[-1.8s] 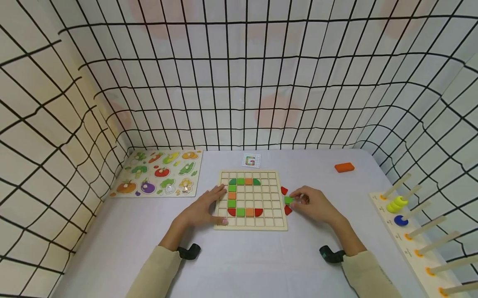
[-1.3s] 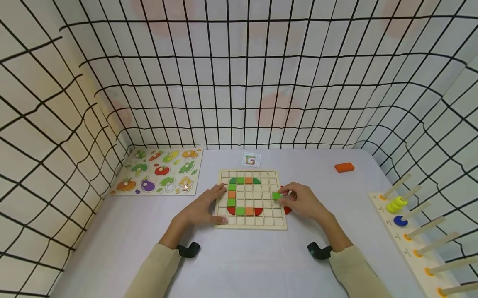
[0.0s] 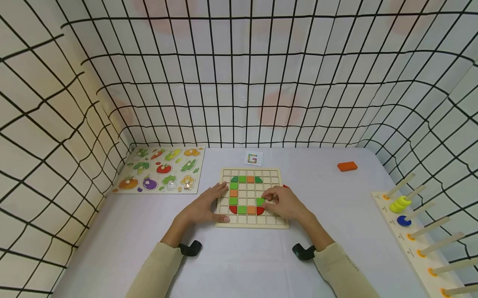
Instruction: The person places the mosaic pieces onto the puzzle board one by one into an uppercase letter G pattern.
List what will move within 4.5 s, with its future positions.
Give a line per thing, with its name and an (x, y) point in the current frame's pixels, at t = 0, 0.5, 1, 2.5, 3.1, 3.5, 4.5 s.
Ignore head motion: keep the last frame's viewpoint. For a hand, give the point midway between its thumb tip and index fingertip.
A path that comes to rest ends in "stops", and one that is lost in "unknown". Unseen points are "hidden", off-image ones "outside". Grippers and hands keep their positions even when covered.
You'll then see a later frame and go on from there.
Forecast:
red quarter-circle mosaic tile: (286, 187) (286, 187) hidden (289, 192) (287, 193) (287, 191) (265, 193)
right hand: (266, 203) (266, 201) (279, 197) (294, 192) (291, 194) (291, 193) (268, 193)

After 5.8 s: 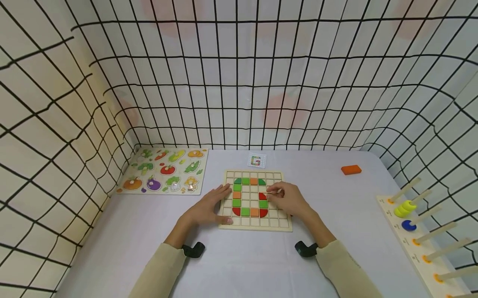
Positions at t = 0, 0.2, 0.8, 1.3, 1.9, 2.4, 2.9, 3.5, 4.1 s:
red quarter-circle mosaic tile: (293, 212) (293, 212) (293, 212) (293, 211) (294, 210) (294, 201) (279, 196) (258, 194) (256, 195)
right hand: (270, 194) (277, 195) (294, 204) (297, 208) (298, 210) (298, 203) (284, 197) (262, 195) (259, 195)

